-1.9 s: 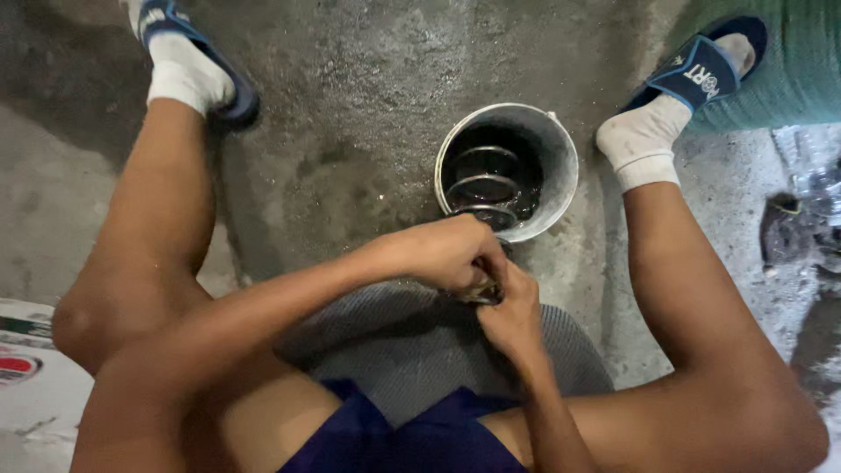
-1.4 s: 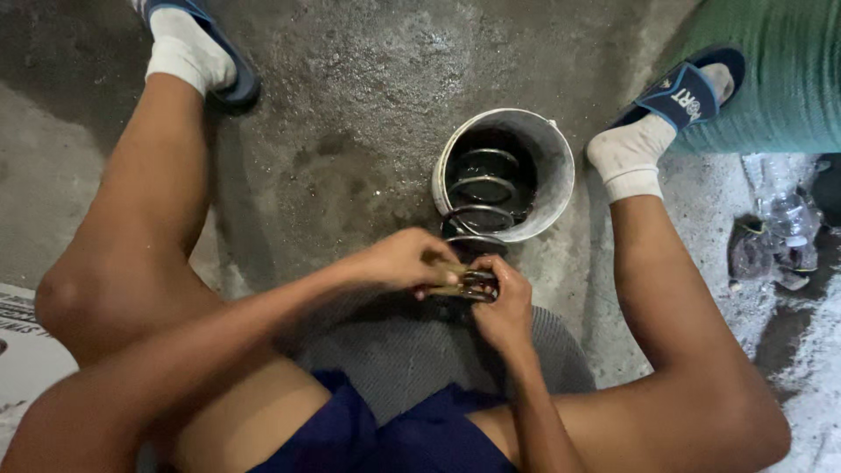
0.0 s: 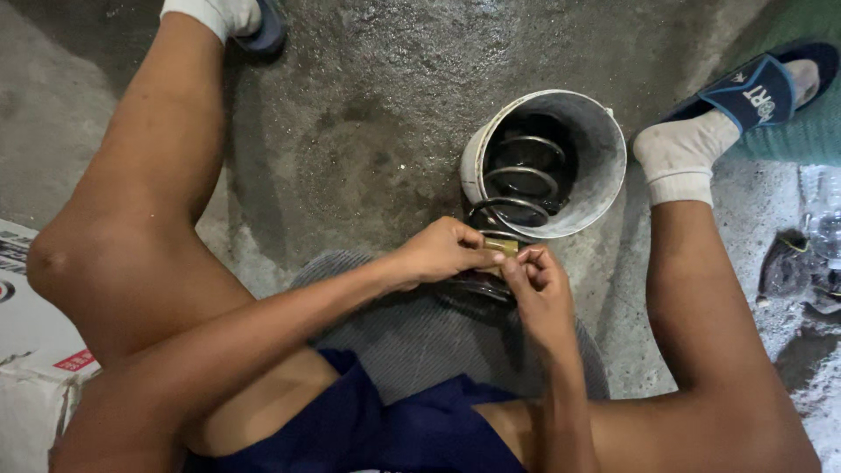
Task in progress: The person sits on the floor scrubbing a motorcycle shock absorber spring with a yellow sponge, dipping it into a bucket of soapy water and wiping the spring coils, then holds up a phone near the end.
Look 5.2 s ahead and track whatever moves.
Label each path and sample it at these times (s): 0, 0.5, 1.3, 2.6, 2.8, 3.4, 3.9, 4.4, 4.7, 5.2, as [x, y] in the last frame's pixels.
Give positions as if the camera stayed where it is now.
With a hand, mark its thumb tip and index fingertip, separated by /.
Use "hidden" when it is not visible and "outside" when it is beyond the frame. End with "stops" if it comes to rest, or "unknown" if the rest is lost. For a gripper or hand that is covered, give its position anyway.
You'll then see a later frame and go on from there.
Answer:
black metal coil spring: [509, 219] [511, 222] [516, 214] [541, 214] [529, 203] [517, 197] [508, 193] [516, 202] [516, 204] [523, 209]
small yellow and black scrubbing piece: [499, 248] [576, 263] [542, 265] [549, 242] [550, 239] [558, 258] [494, 256] [479, 271] stops
left hand: [502, 259]/[483, 270] [478, 239]/[483, 257] [478, 226]/[482, 252] [507, 237]/[525, 243] [524, 283]/[509, 239] [453, 235]/[452, 229] [445, 226]/[451, 238] [454, 242]/[457, 252] [456, 244]/[456, 260] [473, 256]/[469, 275]
right hand: [509, 261]/[517, 261] [590, 273]/[574, 267] [555, 259]/[526, 252] [587, 258]/[557, 260] [563, 239]/[549, 238] [571, 250]/[571, 241] [503, 256]/[496, 246] [482, 262]/[476, 265] [487, 266]/[484, 272] [490, 268]/[493, 274]

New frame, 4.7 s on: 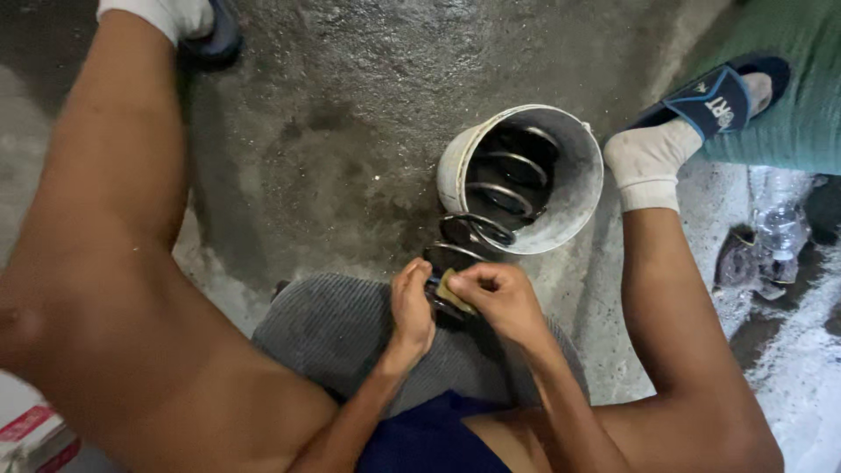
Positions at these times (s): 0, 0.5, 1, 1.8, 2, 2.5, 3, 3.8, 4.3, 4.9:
small yellow and black scrubbing piece: [453, 292] [452, 291] [488, 303] [451, 298] [488, 307] [504, 301] [580, 293] [585, 222] hidden hidden
left hand: [426, 264]/[427, 281] [443, 274]/[439, 294] [453, 278]/[450, 295] [441, 276]/[437, 296] [438, 275]/[438, 293] [424, 269]/[427, 278] [424, 266]/[426, 275] [440, 262]/[447, 273] [445, 247]/[444, 274] [428, 248]/[428, 277]
right hand: [457, 286]/[454, 292] [460, 288]/[463, 293] [485, 297]/[486, 298] [463, 295]/[462, 293] [484, 301]/[482, 303] [510, 289]/[503, 295] [622, 262]/[571, 296] [572, 227]/[580, 208] [528, 233]/[532, 215] [549, 237]/[539, 226]

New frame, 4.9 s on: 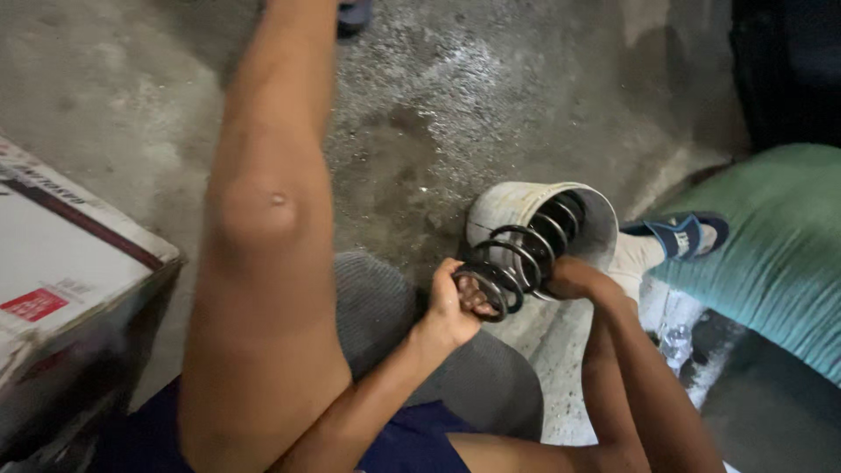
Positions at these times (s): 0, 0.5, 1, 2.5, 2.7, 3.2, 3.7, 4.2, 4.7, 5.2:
large yellow and black scrubbing sheet: hidden [596, 254] [601, 260] [596, 255] [594, 256] [583, 247] [584, 246] [584, 261] [572, 268] [604, 283]
left hand: [461, 261]/[455, 286] [449, 263]/[445, 287] [439, 262]/[437, 283] stops
right hand: [547, 287]/[539, 276] [588, 259]/[585, 255] [622, 247]/[598, 238] [580, 260]/[578, 244] [579, 261]/[581, 246] [599, 255]/[587, 251] [589, 254]/[595, 257] [590, 291]/[591, 278] [576, 296]/[579, 288] [595, 288]/[603, 288]

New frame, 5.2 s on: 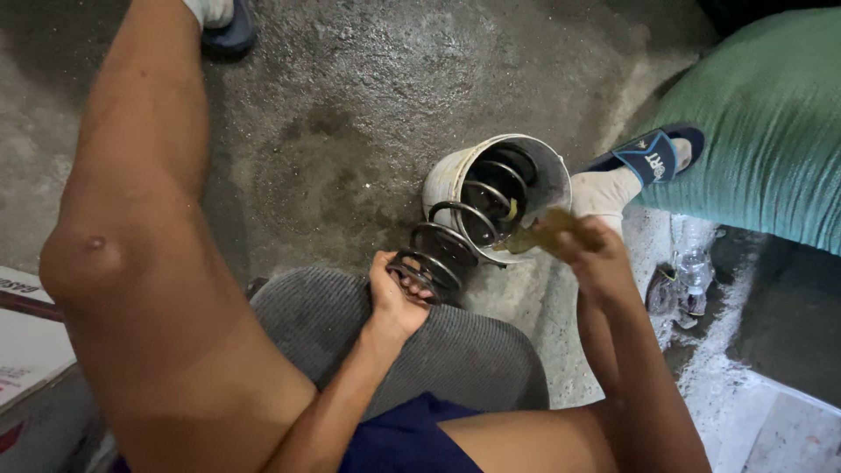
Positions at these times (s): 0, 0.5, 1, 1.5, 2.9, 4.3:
large yellow and black scrubbing sheet: [568, 230] [574, 244] [579, 241] [584, 238] [574, 234] hidden
right hand: [561, 238]/[568, 235] [547, 241]/[555, 237] [578, 175]/[584, 172] [577, 243]/[600, 250] [557, 226]/[579, 226] [498, 245]/[511, 240]

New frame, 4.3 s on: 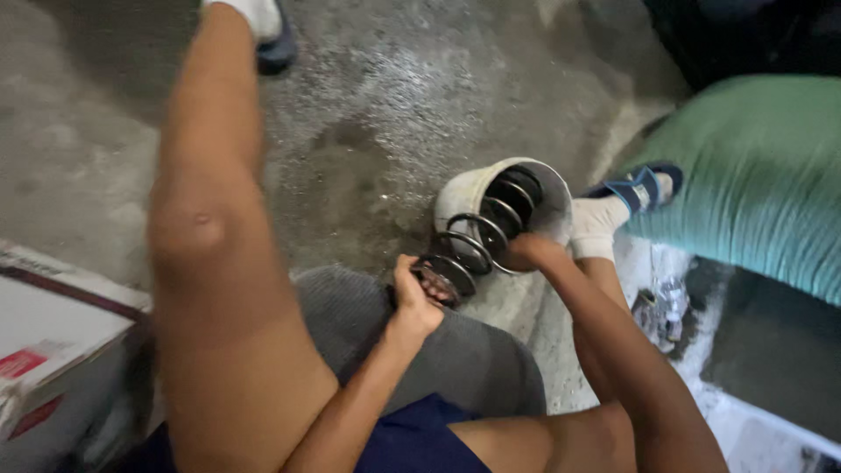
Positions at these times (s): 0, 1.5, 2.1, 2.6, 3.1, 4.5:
large yellow and black scrubbing sheet: hidden [520, 279] [452, 295] [463, 297] [497, 292] [458, 318]
left hand: [415, 251]/[419, 270] [419, 260]/[429, 273] [421, 262]/[421, 277] [431, 276]/[422, 290] [431, 273]/[420, 288] [451, 286]/[439, 292]
right hand: [500, 262]/[511, 258] [503, 273]/[510, 266] [473, 299]/[466, 289] [480, 293]/[475, 288] [504, 295]/[496, 269] [458, 307]/[454, 313]

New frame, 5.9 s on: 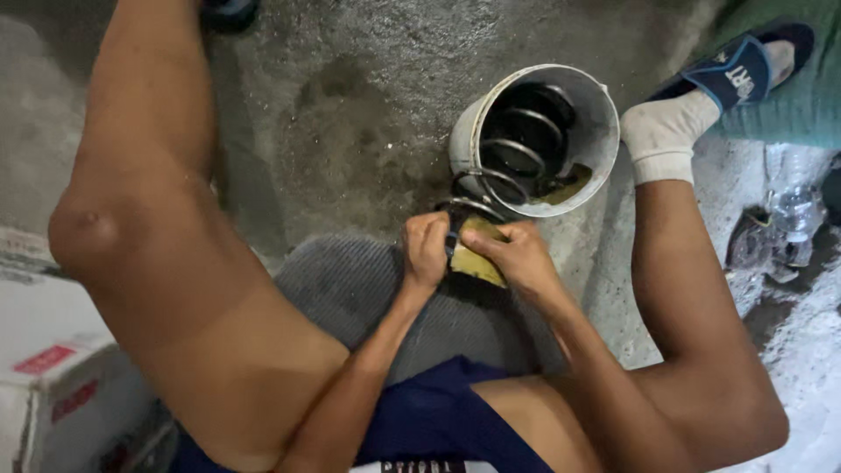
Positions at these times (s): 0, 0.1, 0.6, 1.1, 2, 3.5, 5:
large yellow and black scrubbing sheet: [478, 252] [481, 253] [482, 271] [479, 267] [502, 269] [476, 269] [479, 272]
right hand: [474, 243]/[477, 258] [476, 245]/[481, 261] [482, 259]/[473, 256] [479, 248]/[478, 253] [495, 257]/[491, 250] [477, 257]/[471, 265] [475, 251]/[475, 260]

